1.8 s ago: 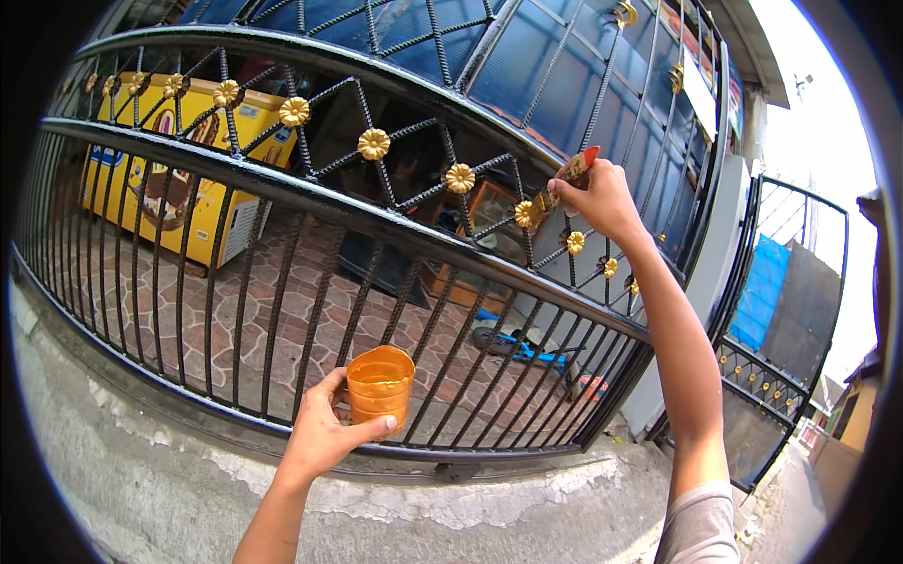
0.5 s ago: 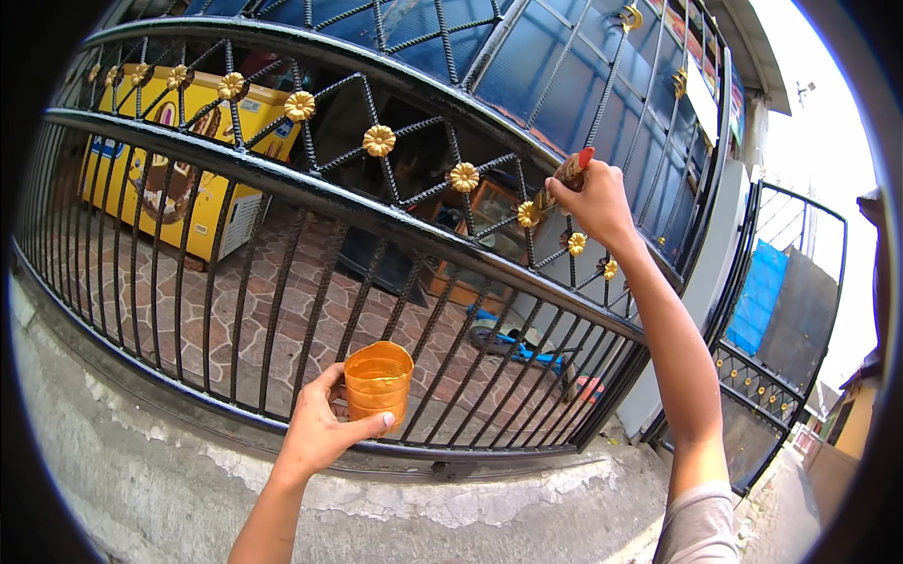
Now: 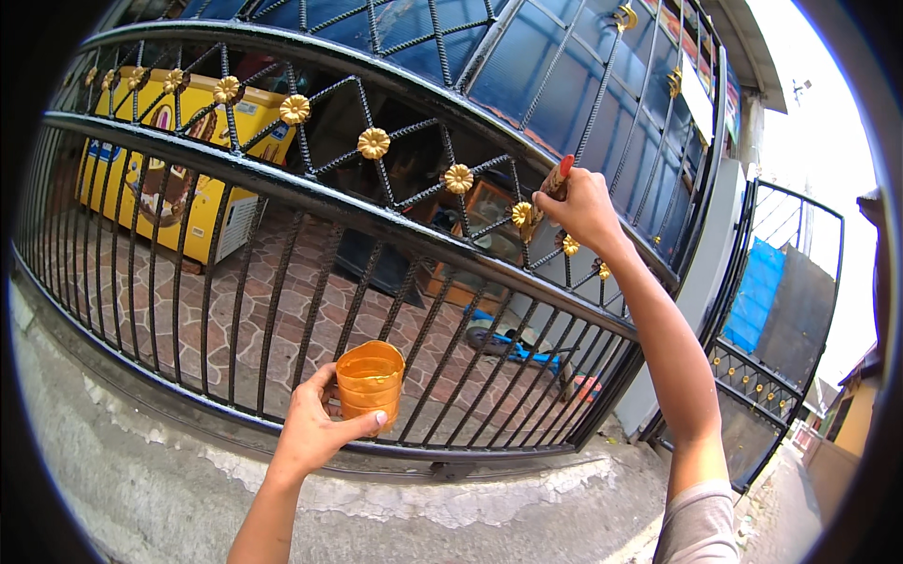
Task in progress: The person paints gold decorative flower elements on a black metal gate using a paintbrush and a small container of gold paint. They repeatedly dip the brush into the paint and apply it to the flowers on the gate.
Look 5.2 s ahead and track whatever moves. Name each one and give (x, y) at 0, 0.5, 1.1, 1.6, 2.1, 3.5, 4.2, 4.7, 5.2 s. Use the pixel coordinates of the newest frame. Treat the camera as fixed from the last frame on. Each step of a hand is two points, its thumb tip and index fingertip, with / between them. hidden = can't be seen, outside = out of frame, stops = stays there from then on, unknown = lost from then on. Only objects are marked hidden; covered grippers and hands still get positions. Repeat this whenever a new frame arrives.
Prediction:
small gold paint cup: (370, 384) (373, 384) (369, 384) (367, 384) (368, 383) (362, 397) (358, 440) (287, 473) (223, 463)
paintbrush with red-tipped handle: (549, 190) (567, 178) (570, 185) (550, 195) (546, 188) (518, 395) (485, 386) (432, 421) (494, 535)
left hand: (386, 417)/(364, 375) (384, 419)/(360, 373) (385, 419)/(363, 374) (384, 416)/(361, 372) (383, 417)/(358, 371) (381, 426)/(354, 381) (383, 466)/(342, 426) (311, 504)/(275, 456) (231, 492)/(221, 445)
right hand: (538, 196)/(552, 195) (557, 174)/(568, 180) (559, 182)/(568, 183) (539, 204)/(545, 196) (538, 199)/(547, 193) (533, 384)/(526, 394) (504, 381)/(489, 387) (447, 410)/(443, 418) (509, 526)/(511, 531)

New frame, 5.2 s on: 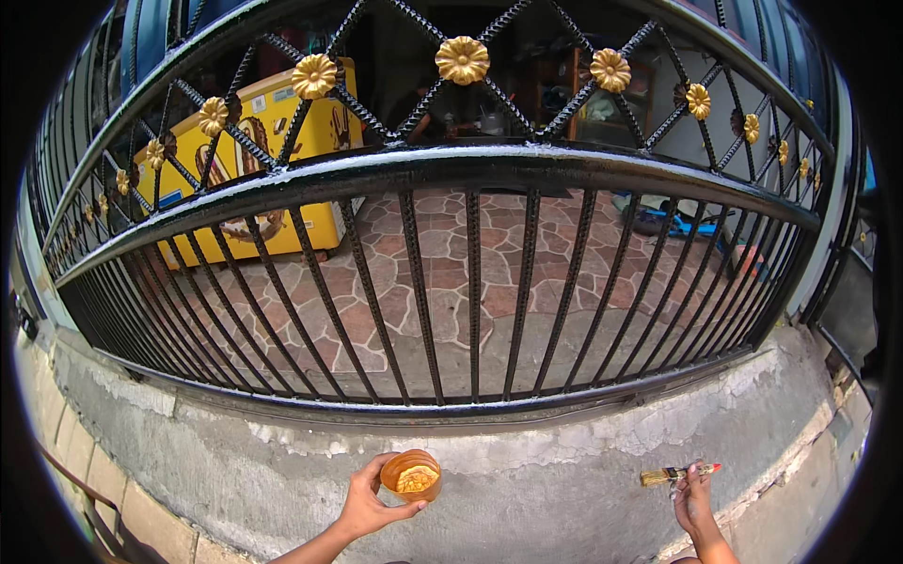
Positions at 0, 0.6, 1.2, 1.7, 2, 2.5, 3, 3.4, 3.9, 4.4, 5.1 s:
small gold paint cup: (412, 477) (389, 458) (330, 500) (370, 540) (415, 549) (446, 551) (432, 535) (433, 519) (443, 520) (444, 520) (459, 527)
paintbrush with red-tipped handle: (679, 474) (637, 498) (600, 460) (628, 447) (550, 502) (548, 502) (542, 502) (539, 502) (550, 503) (552, 508) (523, 521)
left hand: (425, 504)/(405, 457) (408, 483)/(382, 447) (355, 515)/(321, 490) (400, 557)/(363, 526) (438, 563)/(407, 535) (469, 563)/(441, 533) (457, 546)/(425, 518) (457, 530)/(425, 503) (466, 534)/(440, 509) (463, 532)/(434, 509) (473, 539)/(448, 512)
right hand: (694, 464)/(694, 468) (655, 493)/(642, 496) (629, 441)/(616, 444) (649, 452)/(634, 454) (572, 497)/(558, 505) (564, 501)/(551, 505) (558, 497)/(550, 506) (556, 496)/(545, 503) (563, 498)/(559, 506) (567, 505)/(556, 509) (514, 526)/(526, 515)

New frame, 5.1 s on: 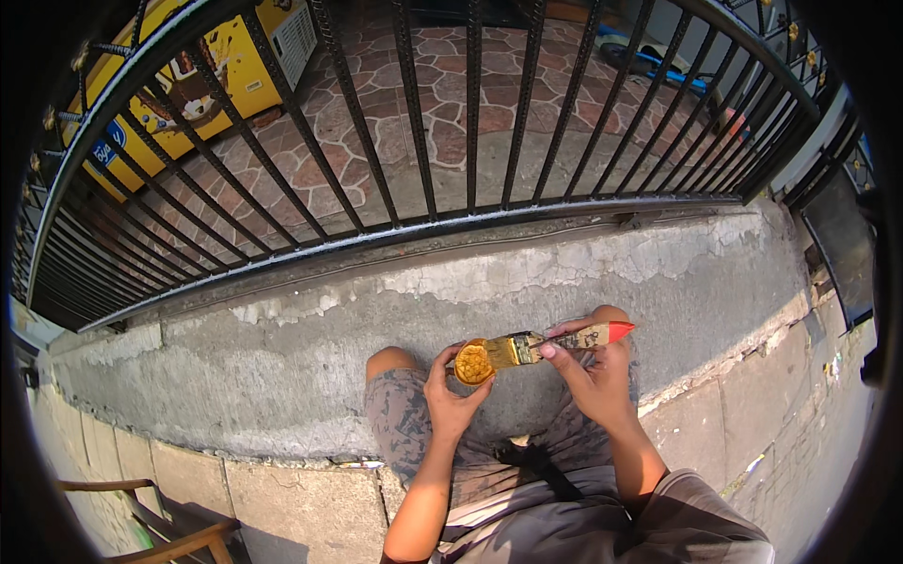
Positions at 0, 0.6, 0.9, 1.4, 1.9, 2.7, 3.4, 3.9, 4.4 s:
paintbrush with red-tipped handle: (553, 343) (509, 359) (503, 360) (486, 362) (526, 338) (516, 338) (510, 346) (520, 348) (525, 349)
right hand: (545, 350)/(554, 336) (499, 372)/(508, 355) (497, 373)/(505, 356) (485, 371)/(492, 353) (513, 345)/(514, 336) (525, 337)/(516, 352) (514, 345)/(508, 352) (526, 346)/(520, 347) (536, 348)/(531, 356)

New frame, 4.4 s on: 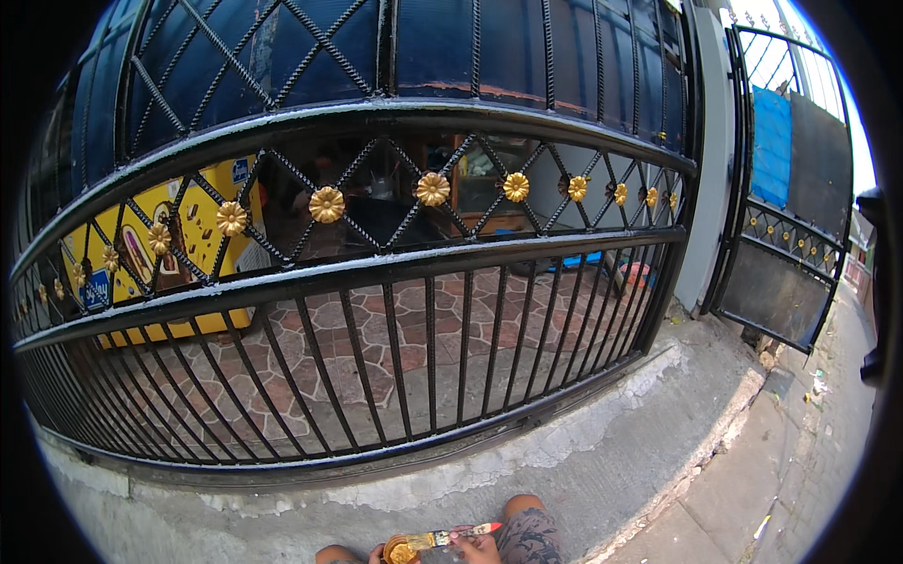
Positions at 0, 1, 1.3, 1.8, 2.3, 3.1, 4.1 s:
paintbrush with red-tipped handle: (444, 537) (451, 533) (457, 531) (462, 527) (471, 520) (476, 527) (485, 209)
right hand: (453, 536)/(451, 542) (458, 534)/(456, 536) (459, 532)/(457, 537) (463, 530)/(458, 533) (449, 524)/(453, 511) (458, 535)/(453, 535) (467, 212)/(479, 200)

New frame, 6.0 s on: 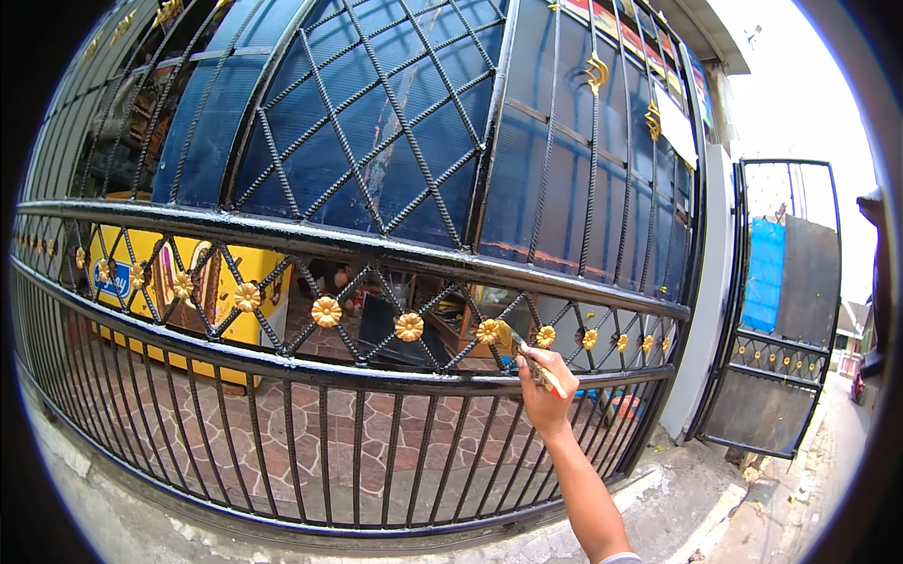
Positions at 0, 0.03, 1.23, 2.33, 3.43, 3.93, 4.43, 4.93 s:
paintbrush with red-tipped handle: (529, 358) (528, 351) (522, 360) (545, 330) (541, 318) (534, 325) (524, 339) (521, 335)
right hand: (521, 359)/(530, 350) (520, 358)/(529, 349) (512, 360)/(520, 350) (537, 327)/(543, 326) (524, 321)/(534, 315) (523, 328)/(532, 317) (520, 344)/(524, 333) (516, 343)/(519, 330)

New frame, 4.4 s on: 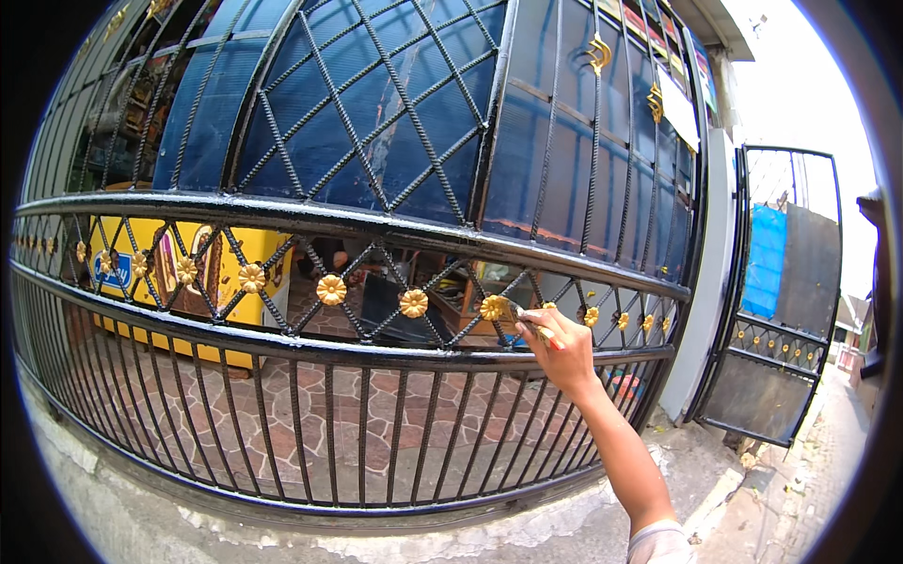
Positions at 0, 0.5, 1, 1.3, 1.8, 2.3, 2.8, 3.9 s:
paintbrush with red-tipped handle: (528, 320) (525, 316) (506, 318) (515, 326) (510, 316) (509, 329) (541, 297) (523, 291)
right hand: (523, 325)/(527, 314) (520, 324)/(523, 311) (509, 326)/(511, 316) (515, 329)/(518, 319) (509, 330)/(510, 318) (516, 332)/(507, 322) (524, 311)/(531, 303) (515, 302)/(521, 293)

